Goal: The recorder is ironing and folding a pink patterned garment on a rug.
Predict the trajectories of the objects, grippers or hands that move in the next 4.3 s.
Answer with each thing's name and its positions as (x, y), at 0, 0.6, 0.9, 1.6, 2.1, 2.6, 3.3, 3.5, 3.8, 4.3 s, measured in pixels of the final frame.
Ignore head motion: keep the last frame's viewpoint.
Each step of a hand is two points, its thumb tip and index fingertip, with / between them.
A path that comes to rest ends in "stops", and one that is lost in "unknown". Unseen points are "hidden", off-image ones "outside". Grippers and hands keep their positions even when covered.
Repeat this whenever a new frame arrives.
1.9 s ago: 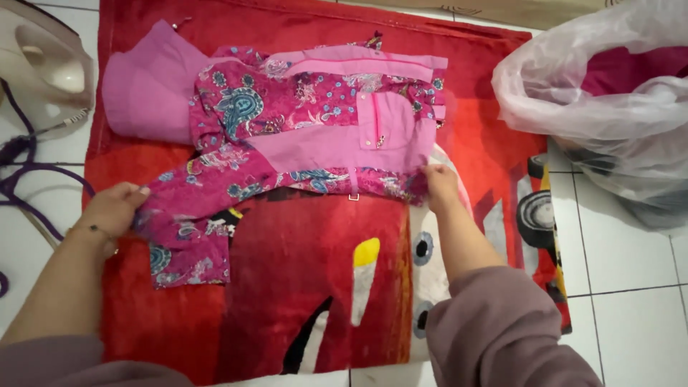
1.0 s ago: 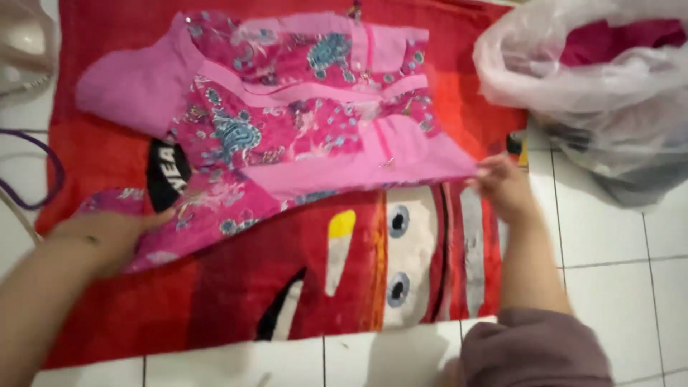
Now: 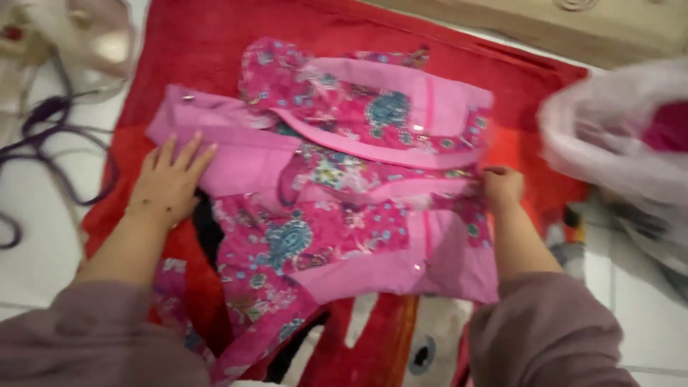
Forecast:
pink patterned hooded jacket: (333, 183) (326, 173) (337, 170) (337, 171) (331, 175) (343, 170) (338, 178) (338, 178) (338, 178) (331, 184)
left hand: (187, 197)/(208, 148) (142, 168)/(138, 164) (173, 155)/(168, 132) (180, 148)/(171, 145) (286, 267)/(279, 249) (296, 300)/(306, 290) (316, 292)/(333, 231) (289, 273)/(290, 215) (324, 252)/(336, 229) (419, 299)/(432, 288)
right hand: (483, 170)/(481, 168) (492, 166)/(497, 166) (505, 163)/(514, 160) (494, 169)/(503, 166) (504, 245)/(505, 255) (497, 282)/(499, 282) (447, 233)/(460, 208) (461, 232)/(479, 212) (458, 249)/(461, 239) (439, 268)/(443, 262)

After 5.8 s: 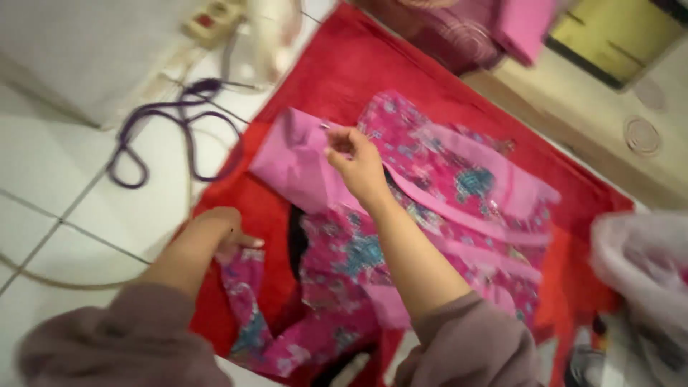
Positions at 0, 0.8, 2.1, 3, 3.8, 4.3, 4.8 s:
cream clothes iron with purple cord: (274, 34) (240, 49) (409, 294) (374, 235) (358, 262) (335, 249) (328, 238)
left hand: (248, 253)/(245, 240) (226, 234)/(199, 234) (272, 185)/(257, 170) (275, 237)/(262, 237) (308, 256)/(295, 262) (298, 284)/(295, 284) (297, 303)/(294, 313)
right hand: (327, 154)/(330, 138) (244, 40)/(234, 24) (400, 293)/(408, 270) (367, 234)/(379, 219) (346, 270)/(349, 243) (323, 251)/(332, 227) (316, 238)/(325, 215)

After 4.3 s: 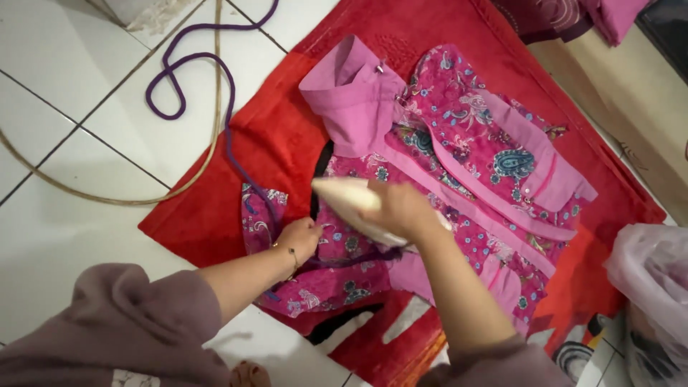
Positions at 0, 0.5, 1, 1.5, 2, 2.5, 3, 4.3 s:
cream clothes iron with purple cord: (371, 210) (366, 198) (402, 203) (419, 207) (430, 200) (451, 213) (458, 236) (534, 260)
left hand: (322, 235)/(318, 234) (319, 253)/(313, 262) (349, 180)/(342, 157) (345, 182)/(355, 160) (375, 207)/(377, 162) (373, 210)/(374, 164) (392, 199)/(398, 160) (394, 181)/(408, 153)
right hand: (361, 210)/(374, 187) (356, 195)/(369, 172) (395, 197)/(417, 184) (417, 195)/(439, 190) (420, 191)/(438, 179) (440, 203)/(454, 188) (453, 222)/(470, 216) (522, 261)/(530, 243)

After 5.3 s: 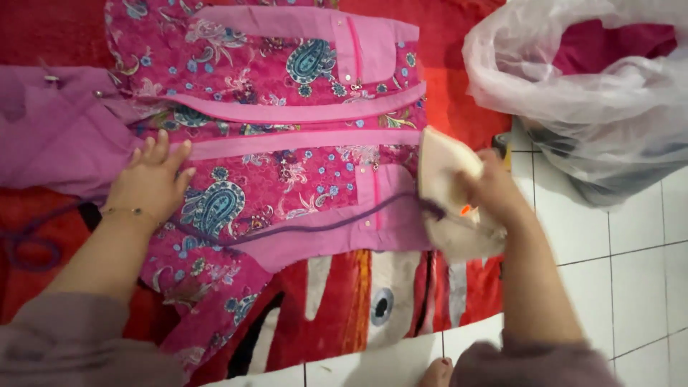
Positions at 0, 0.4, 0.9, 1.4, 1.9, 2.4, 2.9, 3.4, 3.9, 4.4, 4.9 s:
cream clothes iron with purple cord: (457, 199) (374, 229) (376, 231) (405, 219) (418, 217) (416, 234) (431, 244) (413, 251) (414, 237) (311, 233) (400, 272)
left hand: (194, 173)/(187, 141) (277, 206)/(286, 170) (281, 212)/(287, 173) (280, 213)/(286, 173) (277, 213)/(285, 172) (279, 215)/(286, 175) (280, 215)/(288, 176) (268, 313)/(301, 251) (249, 300)/(269, 260) (229, 343)/(245, 316) (222, 309)/(249, 280)
right hand: (456, 176)/(466, 168) (367, 213)/(382, 186) (371, 217)/(384, 192) (406, 200)/(417, 178) (422, 191)/(436, 174) (414, 217)/(421, 192) (431, 231)/(431, 205) (408, 239)/(413, 210) (411, 223)/(424, 200) (306, 242)/(295, 207) (396, 270)/(393, 235)

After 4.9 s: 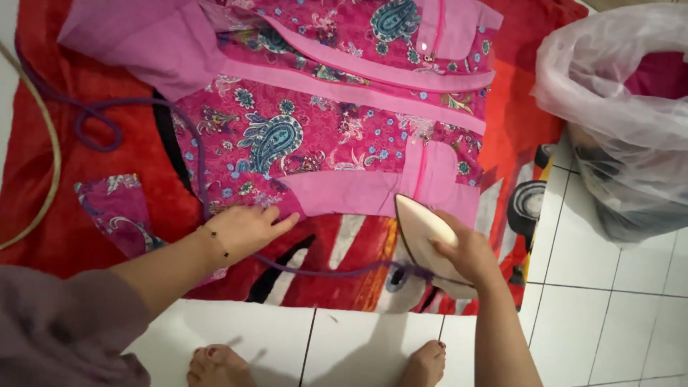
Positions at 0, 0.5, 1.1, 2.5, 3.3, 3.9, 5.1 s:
cream clothes iron with purple cord: (435, 245) (391, 226) (332, 203) (320, 197) (332, 198) (462, 238) (475, 219)
left hand: (261, 232)/(291, 213) (244, 228)/(276, 196) (240, 215)/(231, 199) (195, 159)/(205, 140) (206, 154)/(206, 131) (361, 221)/(379, 187) (362, 210)/(383, 189)
right hand: (432, 242)/(436, 209) (387, 230)/(386, 194) (323, 210)/(319, 172) (309, 202)/(303, 167) (309, 204)/(309, 172) (459, 231)/(466, 207) (473, 195)/(488, 182)

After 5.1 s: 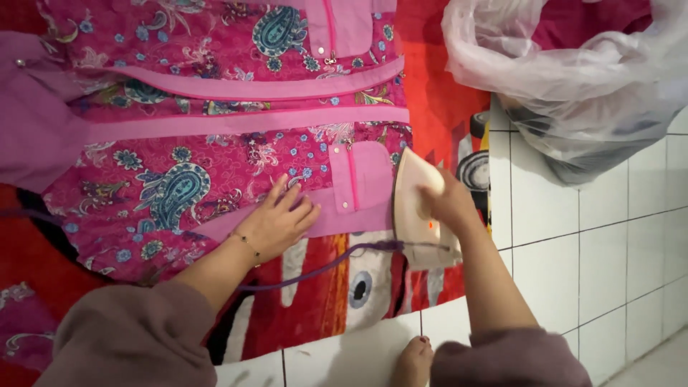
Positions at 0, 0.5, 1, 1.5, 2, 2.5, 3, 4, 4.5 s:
pink patterned hooded jacket: (210, 129) (210, 129) (210, 129) (210, 129) (210, 129) (210, 129) (210, 129) (210, 129) (169, 101)
cream clothes iron with purple cord: (425, 212) (401, 202) (386, 202) (400, 246) (402, 234) (395, 248) (420, 199) outside outside
left hand: (302, 233)/(318, 206) (327, 214)/(333, 195) (323, 203)/(328, 188) (321, 200)/(329, 188) (319, 196)/(330, 182) (321, 197)/(334, 181) (299, 231)/(320, 201) outside (51, 329)/(69, 313)
right hand: (417, 187)/(430, 168) (389, 181)/(396, 149) (381, 189)/(384, 154) (393, 244)/(387, 208) (399, 207)/(407, 179) (387, 225)/(392, 192) (426, 170)/(442, 150) outside outside

